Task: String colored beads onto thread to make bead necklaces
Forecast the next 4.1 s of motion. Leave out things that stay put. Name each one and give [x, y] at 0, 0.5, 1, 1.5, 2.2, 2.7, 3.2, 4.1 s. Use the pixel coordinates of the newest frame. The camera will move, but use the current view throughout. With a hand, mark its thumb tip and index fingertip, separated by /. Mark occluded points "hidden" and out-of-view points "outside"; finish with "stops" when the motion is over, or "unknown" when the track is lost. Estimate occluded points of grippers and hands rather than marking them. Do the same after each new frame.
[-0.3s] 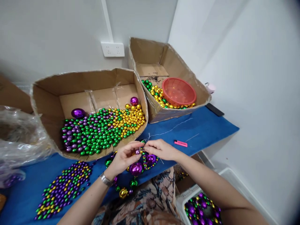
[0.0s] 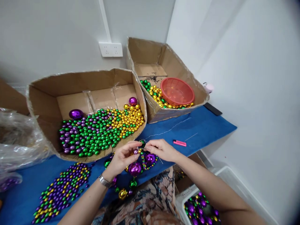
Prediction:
pink thread snips: [143, 148] [168, 149] stops
pink lighter: [180, 142] [174, 142] [168, 142] [147, 144] [145, 143] [150, 141] [174, 156] [174, 156]
left hand: [138, 155]/[140, 144] [134, 152]/[132, 138] [136, 153]/[135, 138] [140, 155]/[141, 136] [140, 155]/[141, 135] [140, 154]/[140, 135] [141, 155]/[141, 136] [140, 158]/[142, 143]
right hand: [148, 147]/[147, 150] [173, 142]/[171, 139] [170, 145]/[166, 142] [143, 144]/[147, 145] [142, 143]/[148, 143] [149, 143]/[150, 138] [153, 150]/[150, 143] [146, 156]/[141, 148]

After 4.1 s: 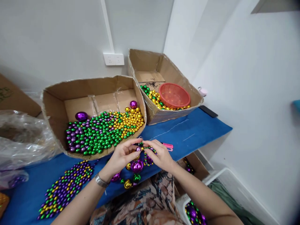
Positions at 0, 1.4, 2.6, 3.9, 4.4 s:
purple, green and gold bead necklace: [137, 166] [141, 162] [140, 165] [141, 154] [161, 147]
pink lighter: [168, 146] [162, 146] hidden [180, 150] [180, 150]
left hand: [141, 152]/[142, 140] [143, 151]/[139, 140] [144, 155]/[142, 144] [146, 131]/[138, 105] [130, 117]/[121, 94]
right hand: [146, 151]/[142, 144] [163, 147]/[158, 146] [151, 149]/[148, 156] [152, 154]/[151, 143] unknown

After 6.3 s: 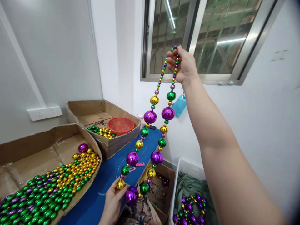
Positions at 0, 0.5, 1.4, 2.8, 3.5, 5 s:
purple, green and gold bead necklace: [152, 131] [155, 139] [152, 143] [150, 144] [148, 141] [204, 148]
left hand: [128, 185]/[123, 175] [122, 192]/[117, 180] [119, 192]/[116, 182] [117, 191]/[116, 183] [119, 185]/[119, 179] [128, 183]/[128, 179]
right hand: [178, 41]/[175, 51] [181, 66]/[178, 73] [178, 80]/[177, 86] [172, 88]/[174, 90] [177, 87]/[173, 87] [226, 96]/[220, 96]

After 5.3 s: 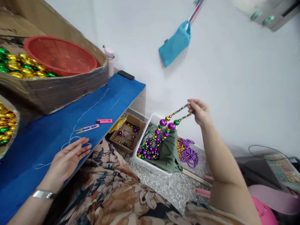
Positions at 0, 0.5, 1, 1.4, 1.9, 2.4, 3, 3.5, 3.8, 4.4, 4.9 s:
purple, green and gold bead necklace: [165, 127] [148, 147] [135, 148] stops
long white thread: [73, 134] [61, 147] [46, 151] [69, 151] [77, 143] [83, 131] [42, 127] [49, 125] [50, 136] [74, 116] [51, 132]
left hand: [83, 145]/[85, 139] [34, 159]/[40, 160] outside outside [46, 123]/[54, 127] [28, 120]/[43, 123] outside unknown
right hand: [190, 103]/[187, 101] [156, 143]/[154, 144] [102, 127]/[96, 125] [64, 128]/[64, 128] [81, 160]/[83, 157] unknown

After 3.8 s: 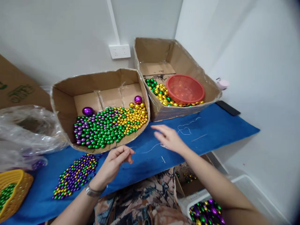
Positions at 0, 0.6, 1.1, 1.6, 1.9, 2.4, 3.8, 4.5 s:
long white thread: [157, 145] [172, 136] [154, 137] [164, 137] [160, 138] [158, 139] [152, 140] [151, 140]
long thin beading needle: [199, 137] [199, 137] [199, 137] [204, 137] [177, 141] [120, 161] [112, 167] [110, 168]
left hand: [129, 151]/[133, 154] [123, 178]/[123, 180] [133, 157]/[133, 155] [131, 159]/[132, 152] [136, 164]/[137, 158] [114, 170]/[116, 164] [113, 172]/[114, 170] [112, 174]/[115, 171]
right hand: [158, 135]/[153, 129] [142, 145]/[144, 145] [163, 132]/[161, 129] [195, 143]/[194, 144] [177, 145]/[177, 147] [124, 161]/[124, 161] [115, 166]/[115, 169] [112, 165]/[112, 167]

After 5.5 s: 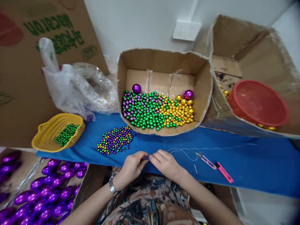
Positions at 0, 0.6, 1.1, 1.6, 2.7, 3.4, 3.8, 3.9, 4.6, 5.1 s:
long white thread: [184, 152] [190, 152] [183, 152] [181, 153] [183, 152] [183, 152] [182, 148] [181, 148] [177, 148] [181, 149]
long thin beading needle: [148, 157] [152, 146] [150, 144] [148, 145] [150, 147] [142, 139] [133, 131] [131, 131] [132, 136] [135, 132]
left hand: [146, 160]/[149, 158] [138, 134]/[135, 127] [138, 137]/[137, 130] [140, 139]/[138, 132] [142, 143]/[140, 134] [136, 153]/[136, 139] [136, 158]/[139, 146] [135, 157]/[137, 146] [131, 150]/[130, 138] [128, 137]/[127, 129]
right hand: [152, 160]/[149, 160] [166, 151]/[162, 150] [160, 150]/[158, 149] [157, 152]/[155, 151] [160, 154]/[157, 153] [150, 145]/[148, 145] [141, 138]/[138, 135] [140, 137]/[136, 135] [141, 143]/[138, 140] [142, 140]/[139, 135]

